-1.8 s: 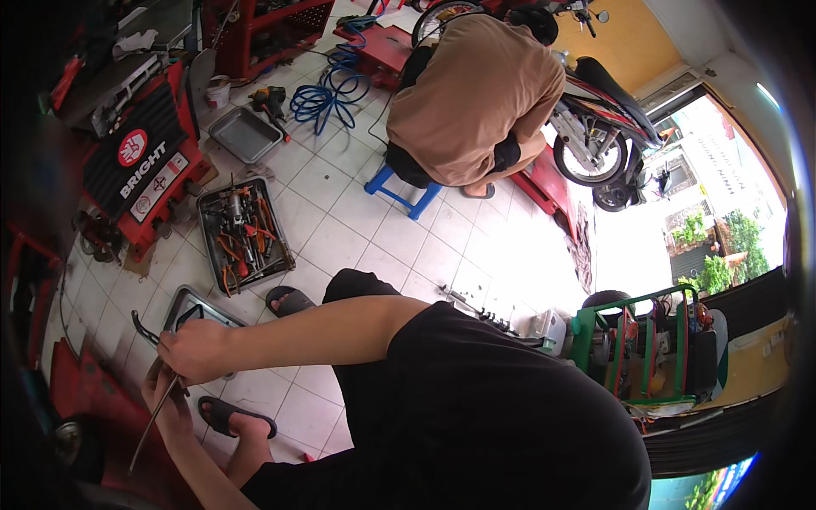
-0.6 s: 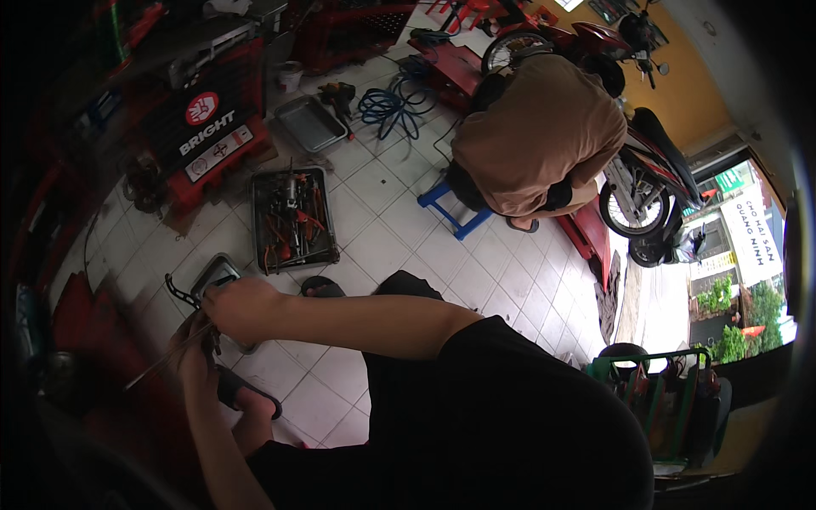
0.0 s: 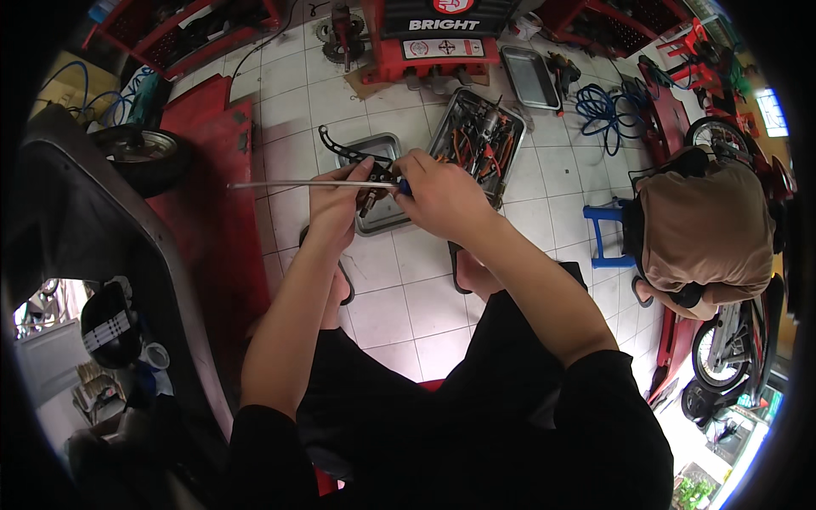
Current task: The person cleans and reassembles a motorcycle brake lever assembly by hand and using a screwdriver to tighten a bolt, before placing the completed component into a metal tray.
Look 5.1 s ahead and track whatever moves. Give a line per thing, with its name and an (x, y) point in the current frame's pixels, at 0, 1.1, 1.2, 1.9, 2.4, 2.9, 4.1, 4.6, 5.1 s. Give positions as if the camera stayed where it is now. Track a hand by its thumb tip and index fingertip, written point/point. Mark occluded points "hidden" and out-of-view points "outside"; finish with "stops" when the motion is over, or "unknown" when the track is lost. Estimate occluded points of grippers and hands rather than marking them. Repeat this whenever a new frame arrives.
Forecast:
long screwdriver with blue handle: (342, 184) (341, 210) (339, 208) (342, 226) (339, 198) hidden (323, 196) (319, 195) (337, 208)
black motorcycle brake lever: (357, 158) (366, 168) (361, 164) (356, 163) (355, 162) (355, 173) (332, 164) (331, 162) (343, 167)
left hand: (370, 161)/(374, 170) (378, 170)/(384, 180) (376, 168)/(382, 178) (371, 166)/(377, 170) (370, 163)/(377, 171) (374, 170)/(380, 175) (337, 162)/(348, 162) (340, 158)/(360, 157) (350, 164)/(364, 162)
right hand: (402, 194)/(409, 171) (393, 208)/(399, 188) (392, 206)/(402, 192) (401, 201)/(400, 174) (398, 195)/(401, 174) (403, 202)/(389, 171) (380, 189)/(384, 169) (378, 191)/(382, 169) (389, 195)/(390, 177)

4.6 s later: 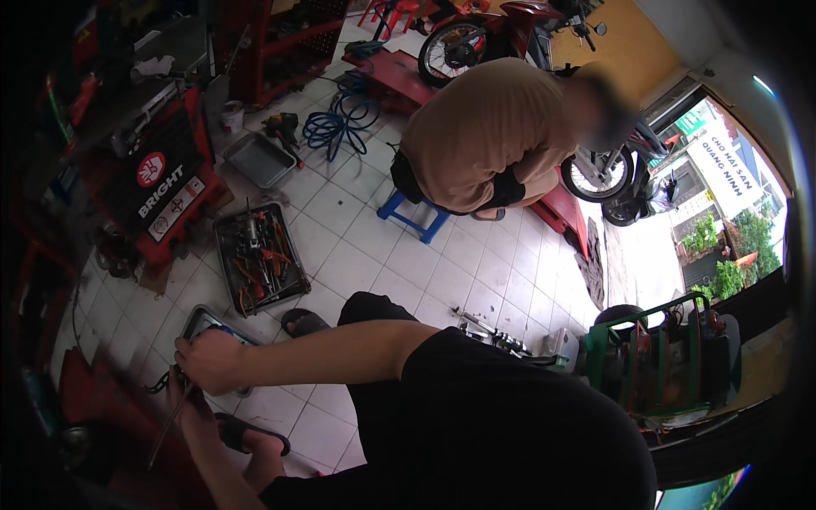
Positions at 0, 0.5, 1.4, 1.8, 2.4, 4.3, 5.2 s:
long screwdriver with blue handle: (176, 411) (192, 410) (205, 387) (181, 402) (168, 416) (271, 316) (180, 311)
black motorcycle brake lever: (166, 380) (173, 378) (183, 369) (175, 372) (164, 377) (150, 362) (153, 378)
left hand: (171, 369)/(181, 356) (178, 370)/(185, 359) (187, 356)/(198, 356) (191, 370)/(183, 361) (166, 376)/(172, 363) (164, 374)/(168, 372) (152, 371)/(165, 364)
right hand: (202, 376)/(192, 359) (209, 373)/(199, 361) (210, 356)/(205, 351) (202, 373)/(194, 367) (200, 383)/(191, 364) (248, 334)/(254, 342) (199, 366)/(201, 356)

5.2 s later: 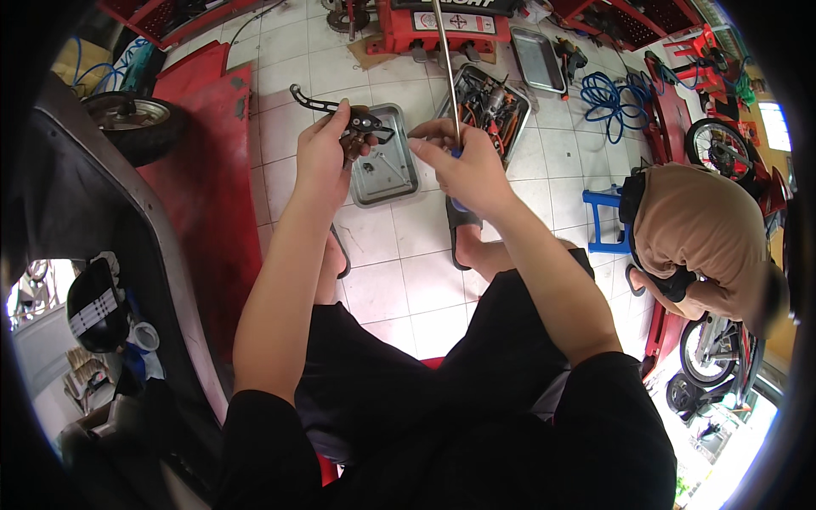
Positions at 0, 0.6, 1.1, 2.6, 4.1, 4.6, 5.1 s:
long screwdriver with blue handle: (451, 89) (366, 123) (353, 187) (395, 80) (443, 113) (424, 92) (439, 88)
black motorcycle brake lever: (337, 110) (354, 117) (362, 122) (375, 118) (323, 104) (354, 103) (336, 107)
left hand: (347, 102)/(365, 111) (378, 120)/(387, 126) (379, 120)/(390, 133) (406, 147)/(406, 146) (342, 111)/(348, 111) (363, 109)/(378, 113) (338, 104)/(360, 110)
right hand: (415, 147)/(417, 141) (398, 148)/(396, 132) (402, 147)/(398, 135) (403, 132)/(412, 124) (415, 117)/(413, 127) (384, 125)/(390, 119) (388, 131)/(395, 122)

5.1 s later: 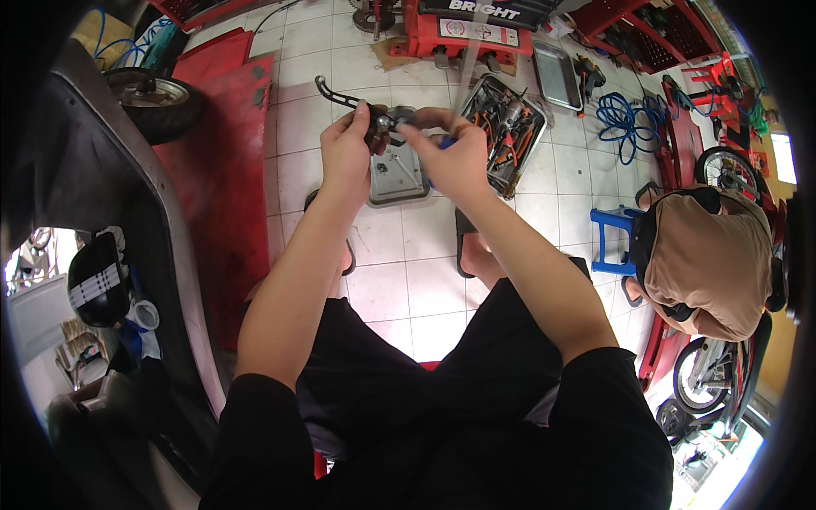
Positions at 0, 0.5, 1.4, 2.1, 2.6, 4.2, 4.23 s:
long screwdriver with blue handle: (462, 97) (424, 186) (416, 112) (432, 186) (433, 101) (409, 196) (409, 196)
black motorcycle brake lever: (360, 106) (310, 89) (341, 95) (328, 83) (319, 74) (300, 95) (301, 94)
left hand: (361, 103)/(382, 111) (307, 89)/(320, 81) (331, 93)/(359, 85) unknown
right hand: (408, 134)/(415, 126) (402, 194)/(405, 194) (380, 110)/(383, 103) (415, 186)/(415, 194) (379, 113)/(378, 118) (391, 200)/(390, 202) (390, 199)/(390, 201)

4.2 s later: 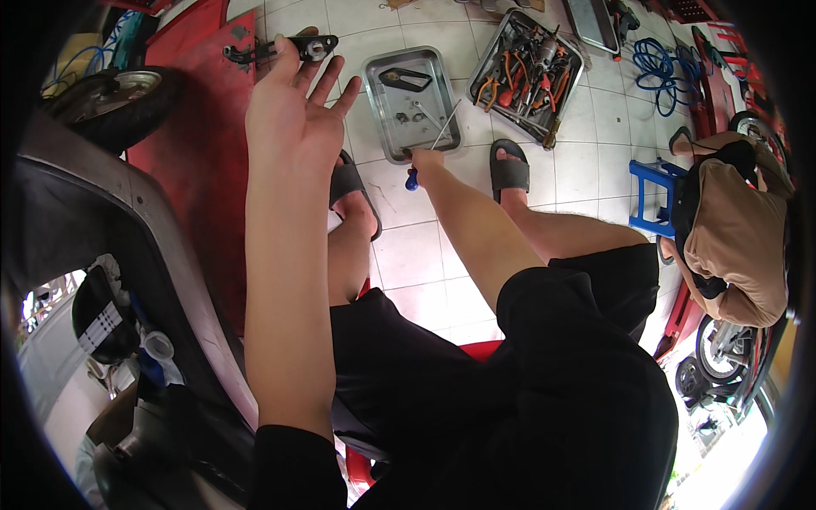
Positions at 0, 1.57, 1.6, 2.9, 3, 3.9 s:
long screwdriver with blue handle: (432, 147) (477, 111) (474, 117) (407, 148) (421, 149) (511, 132)
black motorcycle brake lever: (283, 50) (438, 100) (431, 106) (388, 118) stops
left hand: (282, 44)/(313, 43) (331, 31)/(333, 37) (329, 31)/(332, 36) (302, 44)/(321, 43) (305, 42)/(326, 39) (349, 164)/(366, 148)
right hand: (412, 152)/(411, 154) (445, 111)/(442, 115) (442, 122)/(439, 126) (395, 154)/(401, 152) (406, 152)/(411, 150) (487, 127)/(486, 116)

